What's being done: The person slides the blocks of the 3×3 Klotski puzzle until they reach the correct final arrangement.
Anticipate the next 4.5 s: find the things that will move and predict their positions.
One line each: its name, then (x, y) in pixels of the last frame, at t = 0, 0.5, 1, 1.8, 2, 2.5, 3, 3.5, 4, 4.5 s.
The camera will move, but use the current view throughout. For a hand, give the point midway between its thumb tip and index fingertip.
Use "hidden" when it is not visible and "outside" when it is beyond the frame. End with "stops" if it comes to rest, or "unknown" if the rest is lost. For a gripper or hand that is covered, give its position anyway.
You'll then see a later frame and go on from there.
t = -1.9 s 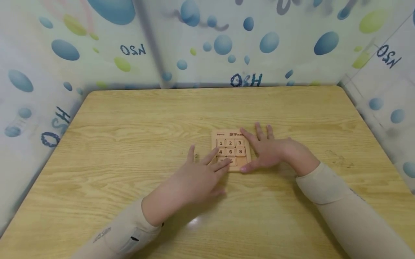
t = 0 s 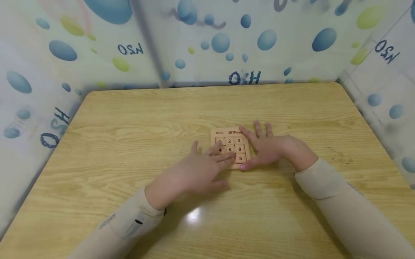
wooden number 6 tile: (230, 150) (229, 150) (228, 151) (229, 155) (229, 160) stops

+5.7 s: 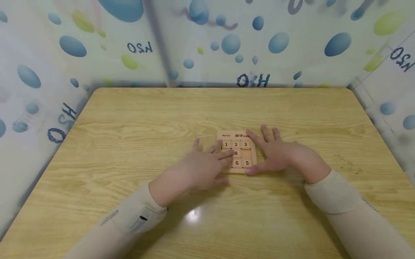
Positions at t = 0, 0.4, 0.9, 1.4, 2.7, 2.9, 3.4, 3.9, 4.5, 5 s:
wooden number 5 tile: (247, 163) (247, 163) (247, 163) (247, 163) (247, 163) (247, 163) (247, 163) (241, 159) (237, 156) (237, 153)
wooden number 6 tile: (237, 163) (237, 163) (237, 159) (237, 155) (236, 153) (236, 153) (236, 153) (246, 153) stops
wooden number 8 tile: (236, 153) (236, 154) (247, 153) (246, 153) (246, 154) (247, 154) (247, 163) stops
left hand: (230, 169) (234, 169) (240, 172) (234, 170) (242, 172) (244, 172) (237, 171) (243, 169) (237, 175) (244, 179)

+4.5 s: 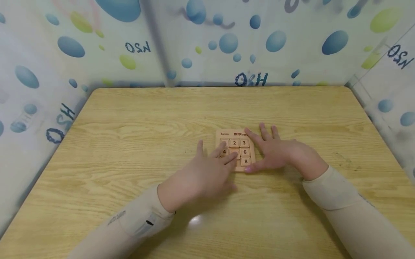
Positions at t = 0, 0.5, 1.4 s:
wooden number 8 tile: (246, 161) (245, 161) (235, 162)
left hand: (235, 173) (243, 178) (219, 175)

